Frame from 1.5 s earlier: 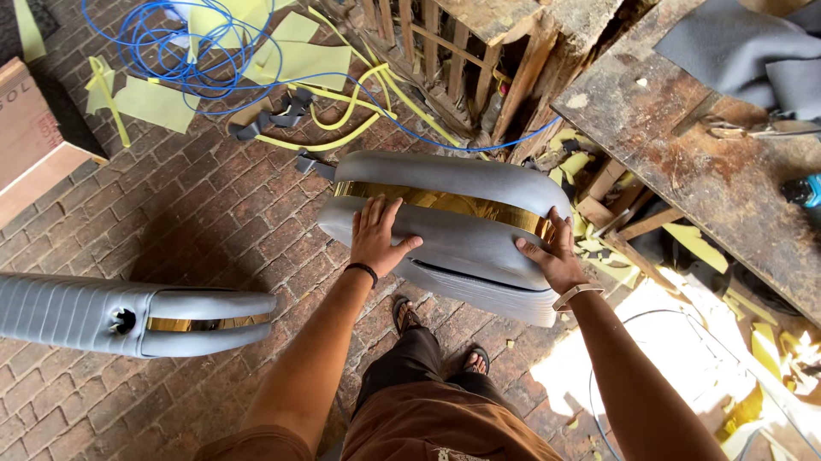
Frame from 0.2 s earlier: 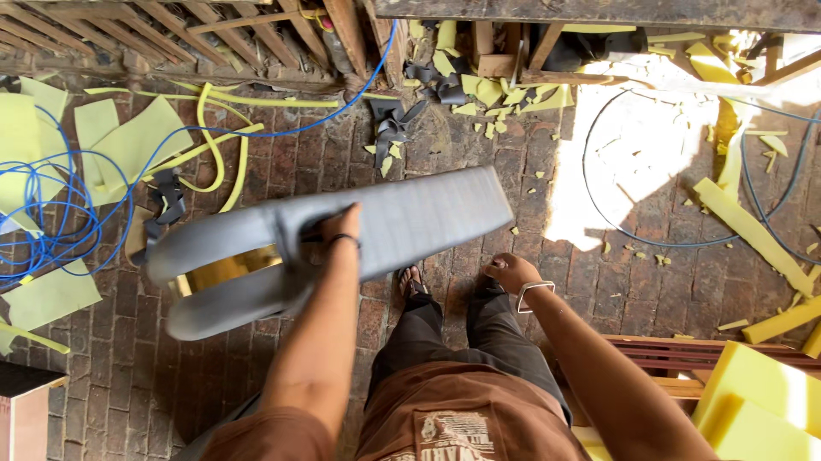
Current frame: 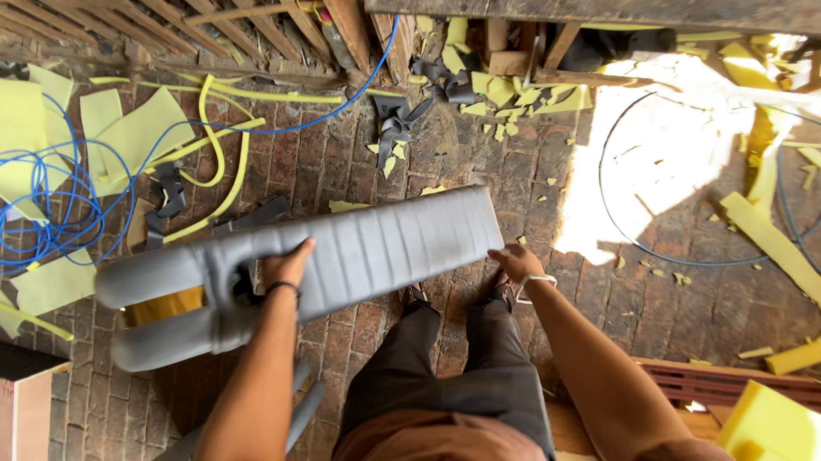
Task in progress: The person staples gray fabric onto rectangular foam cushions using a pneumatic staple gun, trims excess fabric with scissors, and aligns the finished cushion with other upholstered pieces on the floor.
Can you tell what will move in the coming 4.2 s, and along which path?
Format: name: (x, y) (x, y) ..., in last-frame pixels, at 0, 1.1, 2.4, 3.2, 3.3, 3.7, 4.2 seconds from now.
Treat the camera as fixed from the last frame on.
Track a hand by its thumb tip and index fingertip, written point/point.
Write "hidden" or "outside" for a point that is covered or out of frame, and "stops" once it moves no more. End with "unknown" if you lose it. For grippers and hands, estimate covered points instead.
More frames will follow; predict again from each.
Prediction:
gray upholstered ribbed cushion: (308, 269) (457, 332) (456, 379) (576, 349) (574, 295) (568, 268) (585, 266)
left hand: (316, 236)/(297, 254) (335, 208)/(333, 223) (569, 242)/(533, 232) (641, 237)/(699, 186) (630, 163)/(701, 101) (629, 118)/(676, 58) (607, 142)/(647, 94)
right hand: (480, 247)/(489, 250) (697, 372)/(648, 364) unknown

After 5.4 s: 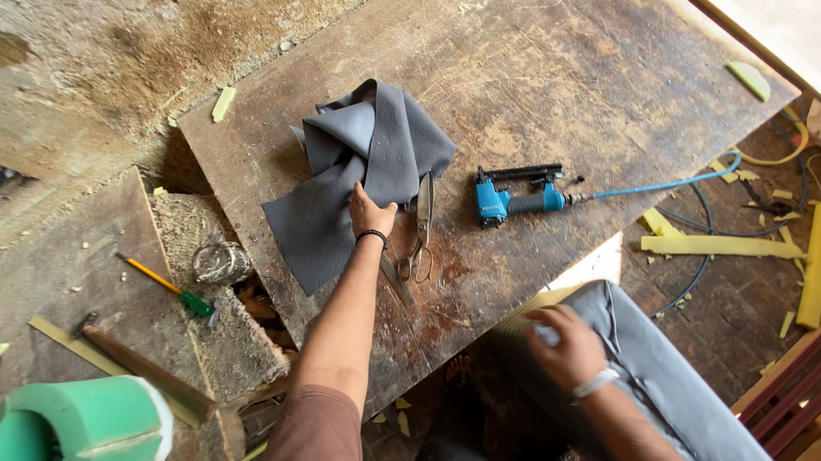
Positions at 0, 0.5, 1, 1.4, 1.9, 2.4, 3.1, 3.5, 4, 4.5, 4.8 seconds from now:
gray fabric sheet: (359, 173) (350, 163) (355, 166) (353, 197) (597, 427) outside outside outside outside outside outside
large metal scissors: (421, 230) (427, 217) (460, 225) (459, 245) stops
left hand: (399, 196)/(361, 173) (393, 199)/(386, 187) (373, 198)/(381, 189) (405, 274)/(425, 266) (427, 329)/(409, 284) outside (501, 423)/(501, 416) (576, 340)/(564, 328) (613, 303)/(606, 301) (612, 294)/(603, 286) (586, 297)/(579, 277)
right hand: (525, 332)/(528, 315) (403, 261)/(425, 231) (463, 256)/(466, 248) (430, 315)/(435, 261) outside/(739, 447) outside outside outside outside outside outside

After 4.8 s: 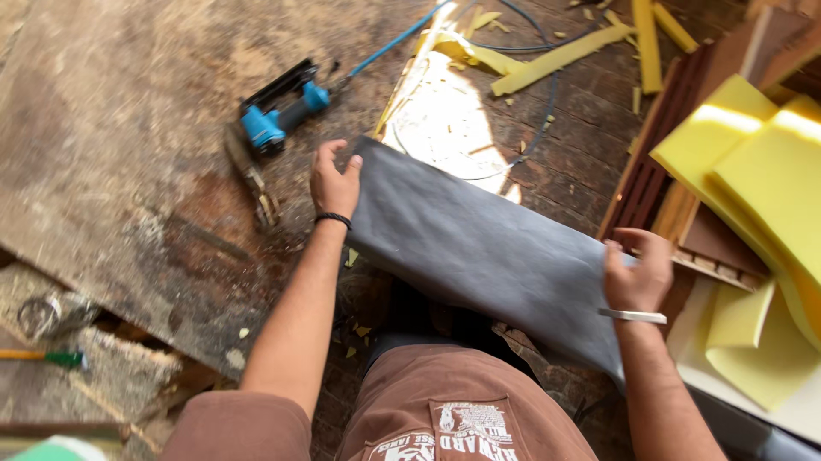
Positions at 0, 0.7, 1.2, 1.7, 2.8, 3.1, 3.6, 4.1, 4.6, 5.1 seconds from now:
gray fabric sheet: (485, 250) (450, 248) (453, 238) (462, 240) (440, 242) (435, 233) (415, 241) (464, 246) (456, 254) (453, 260)
blue pneumatic staple gun: (282, 110) (282, 110) (282, 110) (282, 110) (282, 110) (282, 110) (279, 104) (442, 147) (432, 162) (418, 178)
left hand: (360, 157)/(342, 142) (355, 220)/(338, 214) (380, 222)/(360, 219) (375, 216)/(365, 220) (381, 189)/(375, 170) (380, 188)/(389, 170) (384, 191)/(390, 174) (386, 194)/(394, 176) (385, 199)/(385, 185) (377, 215)/(361, 189)
right hand: (611, 243)/(623, 233) (399, 151)/(389, 152) (418, 160)/(403, 142) (410, 146)/(407, 136) (393, 147)/(397, 135) (370, 135)/(372, 111) (288, 129)/(247, 81) (438, 172)/(454, 164) (426, 187)/(442, 182) (416, 202)/(434, 197)

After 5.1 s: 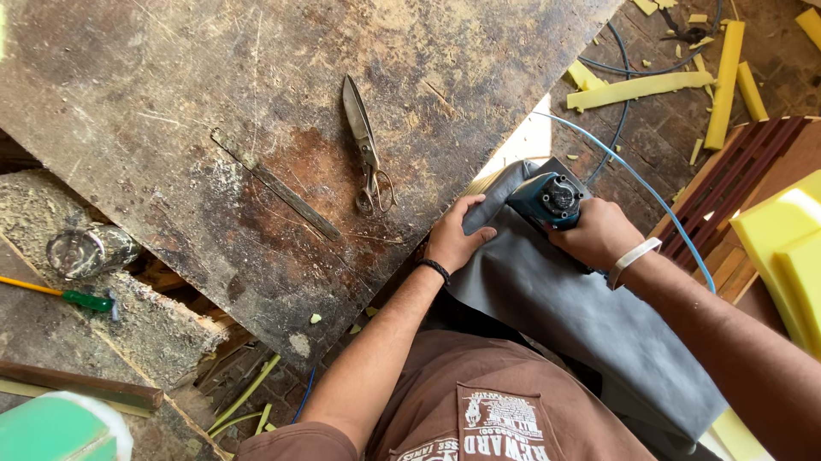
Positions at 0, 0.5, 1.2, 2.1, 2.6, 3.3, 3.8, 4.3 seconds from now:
gray fabric sheet: (584, 307) (586, 304) (590, 310) (581, 311) (577, 298) (586, 289) (596, 286) (596, 286)
large metal scissors: (366, 147) (366, 147) (366, 147) (366, 147) (366, 147) (366, 147) (355, 133) (374, 243)
blue pneumatic staple gun: (552, 205) (545, 215) (495, 127) (420, 136) stops
left hand: (496, 233)/(480, 198) (493, 238)/(486, 190) (490, 243)/(479, 196) (551, 257)/(546, 205) (607, 289)/(591, 235) (662, 335)/(657, 292) (377, 173)/(344, 153) (408, 246)/(400, 250)
right hand: (553, 234)/(569, 232) (544, 247)/(561, 245) (499, 169)/(487, 114) (720, 369)/(745, 337) (755, 360)/(743, 362) (728, 313)/(734, 301) (592, 297)/(590, 289) (679, 353)/(677, 343)

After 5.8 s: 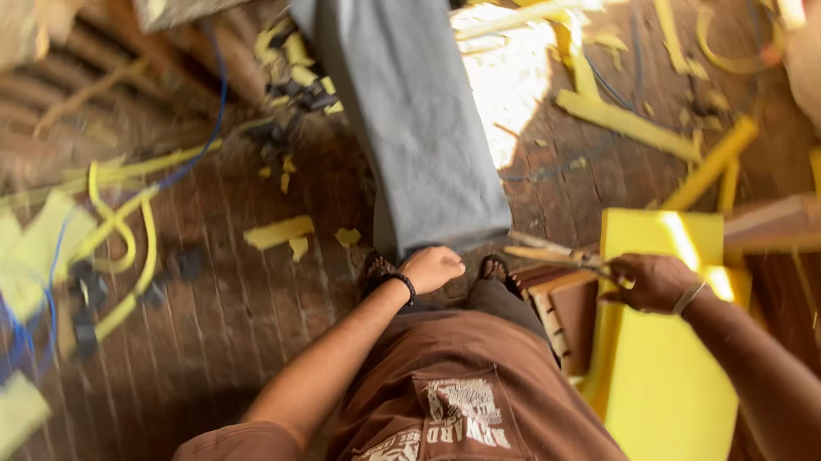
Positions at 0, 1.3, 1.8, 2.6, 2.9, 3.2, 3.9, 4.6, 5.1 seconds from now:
gray fabric sheet: (417, 128) (426, 125) (417, 121) (444, 151) (441, 147) (430, 133) (392, 109) (407, 104) (389, 81)
large metal scissors: (577, 260) (472, 231) (438, 251) (410, 291) (399, 266) (384, 239) (350, 167) (330, 100) (341, 104)
left hand: (466, 271)/(460, 262) (491, 257)/(480, 259) (475, 299)/(460, 288) (386, 293)/(387, 292) (380, 296)/(383, 293) (375, 293)/(381, 293) (347, 299)/(352, 295) (341, 293)/(351, 281) (313, 68)/(296, 49)
right hand: (598, 302)/(611, 279) (510, 259)/(526, 240) (466, 282)/(491, 270) (400, 339)/(427, 352) (387, 313)/(412, 320) (373, 282)/(394, 296) (330, 201)/(354, 226) (303, 122)/(328, 147) (326, 134)/(343, 159)

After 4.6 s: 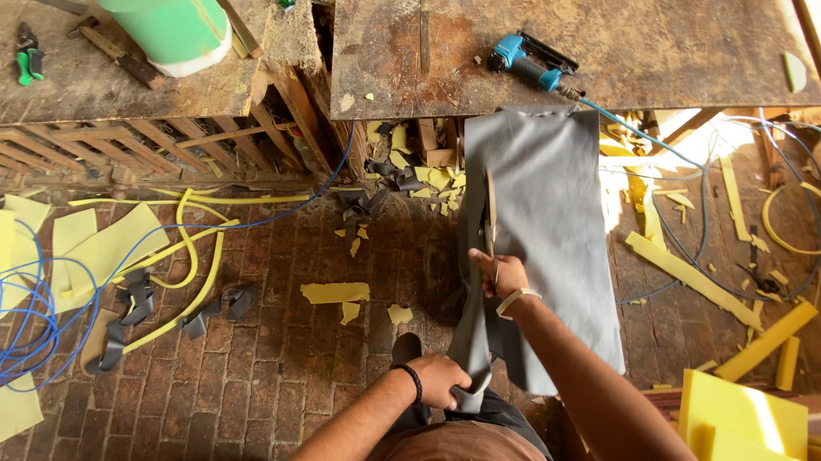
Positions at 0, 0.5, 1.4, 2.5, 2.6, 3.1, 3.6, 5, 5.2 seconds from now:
gray fabric sheet: (545, 243) (551, 230) (546, 187) (493, 53) (493, 53) (493, 53) (493, 53) (678, 313) (721, 331)
large metal scissors: (490, 230) (497, 232) (496, 201) (429, 76) (419, 59) (414, 40) stops
blue pneumatic staple gun: (530, 61) (530, 61) (530, 61) (530, 61) (530, 61) (534, 64) (598, 95) (592, 209) (592, 209)
gray fabric offcut: hidden hidden hidden (331, 211) (329, 212) (373, 219) stops
left hand: (450, 406)/(459, 395) (480, 201)/(462, 178) (482, 231)/(467, 233) (238, 103)/(237, 105) (242, 125)/(235, 123) (348, 188)/(351, 183) (481, 246)/(482, 237) (530, 358)/(545, 354) (547, 349)/(559, 349)
right hand: (468, 246)/(481, 270) (482, 259)/(490, 282) (483, 222)/(491, 250) (417, 102)/(422, 113) (420, 90)/(425, 90) (527, 100)/(545, 76) (608, 126)/(604, 107) (623, 364)/(607, 351) (666, 361)/(645, 354)

